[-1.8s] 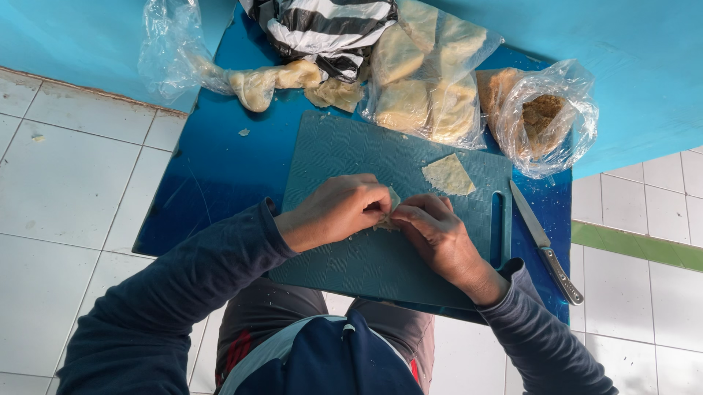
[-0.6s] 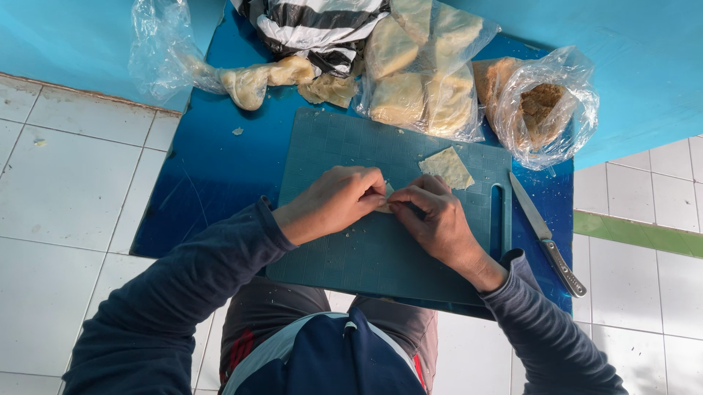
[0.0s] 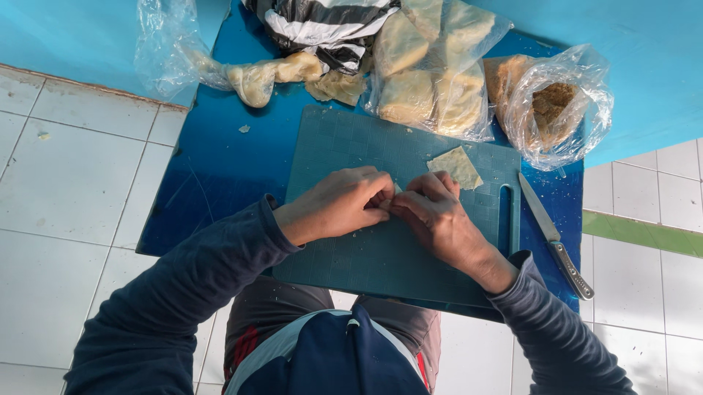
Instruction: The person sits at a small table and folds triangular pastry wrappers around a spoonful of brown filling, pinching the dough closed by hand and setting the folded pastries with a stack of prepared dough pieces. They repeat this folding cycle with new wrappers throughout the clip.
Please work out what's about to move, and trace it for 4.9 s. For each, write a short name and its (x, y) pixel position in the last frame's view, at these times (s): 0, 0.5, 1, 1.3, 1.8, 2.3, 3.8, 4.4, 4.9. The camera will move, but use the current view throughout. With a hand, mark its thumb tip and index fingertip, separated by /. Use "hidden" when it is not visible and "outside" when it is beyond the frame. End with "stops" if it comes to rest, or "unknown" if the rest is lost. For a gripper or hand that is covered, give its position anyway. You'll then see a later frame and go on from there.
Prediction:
small filled pastry wrapper: (393, 203) (393, 198) (393, 192) (397, 188) (393, 178) (407, 189) hidden hidden hidden
thin triangular pastry wrapper: (456, 168) (456, 168) (456, 168) (456, 168) (456, 168) (456, 168) (441, 166) (403, 193) (403, 193)
left hand: (385, 212)/(382, 198) (389, 201)/(381, 194) (388, 194)/(381, 185) (387, 195)/(379, 187) (380, 185)/(378, 180) (401, 198)/(401, 175) (388, 192)/(385, 181) (386, 192)/(382, 173) (386, 186)/(385, 166)
right hand: (398, 215)/(395, 200) (397, 211)/(400, 201) (399, 206)/(400, 192) (402, 201)/(403, 182) (404, 198)/(400, 171) (414, 201)/(416, 186) (447, 185)/(447, 175) (455, 188)/(451, 173) (543, 141)/(554, 138)

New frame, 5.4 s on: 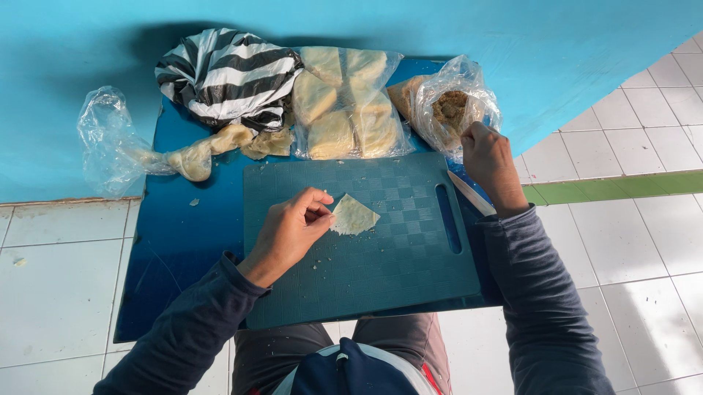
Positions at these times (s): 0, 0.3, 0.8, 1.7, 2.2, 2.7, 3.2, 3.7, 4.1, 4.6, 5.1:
small spoon: (462, 126) (465, 129) (416, 171) (375, 218) (466, 119) hidden hidden hidden hidden hidden hidden
left hand: (333, 219)/(328, 201) (332, 218)/(327, 202) (332, 220)/(325, 206) (332, 218)/(327, 205) (335, 217)/(330, 205) (339, 223)/(335, 211) (343, 228)/(337, 215) (345, 234)/(344, 222) (347, 235)/(342, 224) (343, 218)/(338, 212) (343, 226)/(337, 217)
right hand: (466, 134)/(467, 135) (475, 131)/(477, 132) (435, 180)/(430, 177) (394, 228)/(379, 214) (501, 142)/(496, 146) (380, 224)/(373, 211) (365, 225)/(357, 213) (360, 237)/(350, 223) (358, 230)/(352, 218) (357, 220)/(352, 212) (352, 225)/(349, 217)

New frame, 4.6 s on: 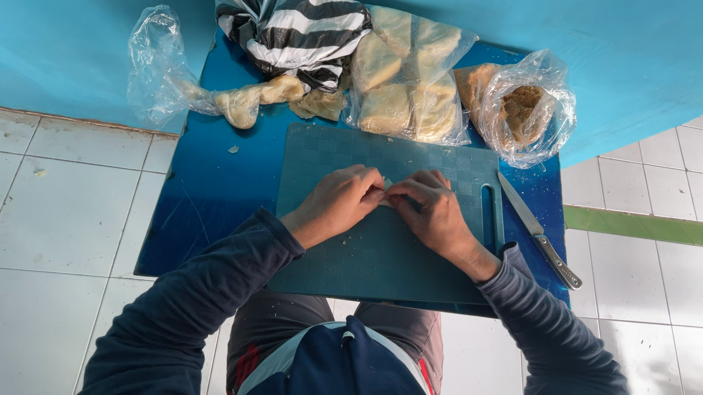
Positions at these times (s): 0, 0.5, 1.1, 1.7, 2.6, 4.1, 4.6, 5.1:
thin triangular pastry wrapper: (386, 194) (387, 190) (384, 187) (385, 184) (379, 179) hidden hidden hidden
left hand: (381, 195)/(377, 188) (380, 204)/(377, 193) (380, 190)/(373, 181) (380, 187)/(375, 176) (371, 177)/(374, 159) (369, 133)/(359, 114) (372, 86)/(359, 87) (369, 92)/(378, 67)
right hand: (394, 200)/(392, 191) (389, 205)/(388, 196) (388, 197)/(389, 188) (397, 193)/(391, 177) (391, 184)/(388, 171) (475, 200)/(481, 178) (480, 108)/(480, 107) (484, 110)/(478, 97)

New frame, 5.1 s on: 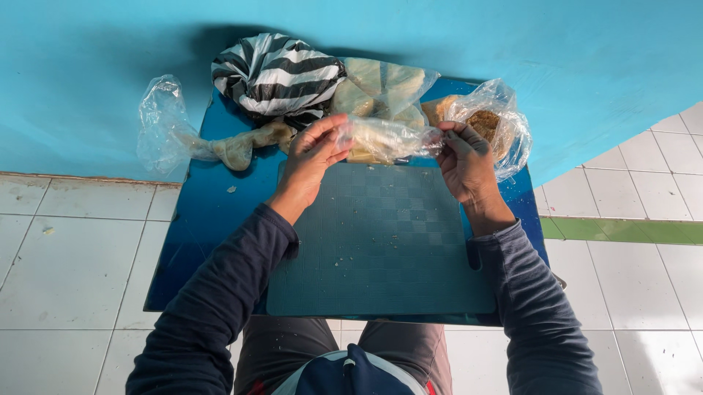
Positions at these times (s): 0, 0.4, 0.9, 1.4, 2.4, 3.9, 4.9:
clear plastic bag of pastry wrappers: (383, 114) (385, 116) (384, 119) (378, 119) (376, 117) (378, 119) (373, 127)
left hand: (345, 127)/(351, 106) (365, 160)/(347, 138) (359, 159)/(345, 151) (351, 153)/(344, 149) (345, 148)/(344, 143) (346, 151)/(345, 147) (345, 157)/(342, 149)
right hand: (449, 134)/(442, 123) (444, 148)/(445, 130) (406, 206)/(402, 198) (388, 189)/(368, 164) (366, 149)/(365, 138) (367, 153)/(360, 139) (403, 182)/(407, 173)

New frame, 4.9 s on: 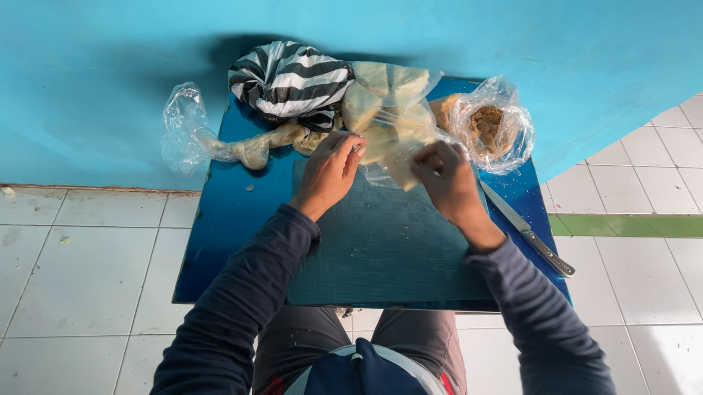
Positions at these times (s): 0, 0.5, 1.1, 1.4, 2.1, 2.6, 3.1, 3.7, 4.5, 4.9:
stack of pastry wrappers: (404, 163) (415, 237) (415, 237) (415, 237) (415, 237) (415, 237) (415, 237) (414, 241) (414, 247) (380, 168)
left hand: (364, 147)/(361, 140) (392, 164)/(356, 171) (398, 178)/(374, 173) (388, 158)/(376, 155) (391, 158)/(381, 154) (389, 139)/(380, 136) (373, 139)/(378, 137) (363, 159)/(372, 159) (330, 186)/(338, 186) (340, 186)/(368, 201)
right hand: (417, 170)/(421, 162) (455, 230)/(456, 213) (436, 162)/(448, 153) (448, 165)/(452, 162) (455, 160)/(450, 158) (444, 160)/(446, 156) (458, 149)/(448, 147) (426, 252)/(414, 213) (418, 260)/(410, 231) (380, 185)/(387, 160)

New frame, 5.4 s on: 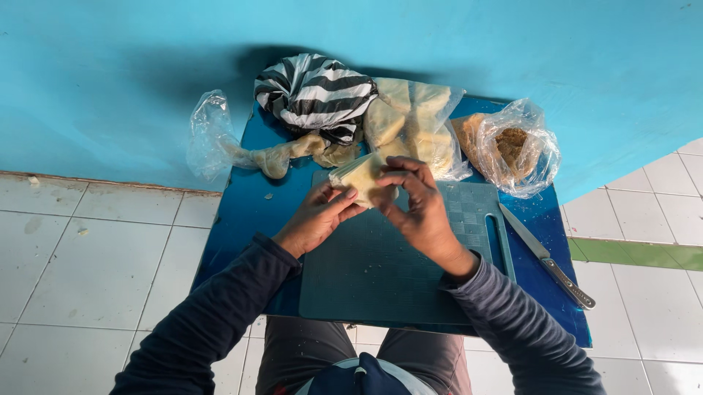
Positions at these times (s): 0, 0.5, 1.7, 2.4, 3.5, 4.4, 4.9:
stack of pastry wrappers: (361, 179) (358, 194) (290, 151) (305, 156) (332, 170) (307, 163) (294, 151)
single thin pastry wrapper: hidden hidden (323, 193) (319, 201) (327, 211) stops
single thin pastry wrapper: hidden hidden hidden hidden hidden (373, 162) (327, 197)
left hand: (354, 189)/(360, 185) (356, 197)/(360, 189) (278, 141)/(278, 134) (292, 148)/(295, 140) (336, 180)/(336, 163) (304, 156)/(303, 154) (285, 144)/(287, 143)
right hand: (374, 202)/(380, 180) (389, 192)/(385, 189) (335, 212)/(326, 199) (330, 205)/(328, 197) (349, 177)/(347, 171) (379, 149)/(376, 144) (340, 209)/(330, 198)

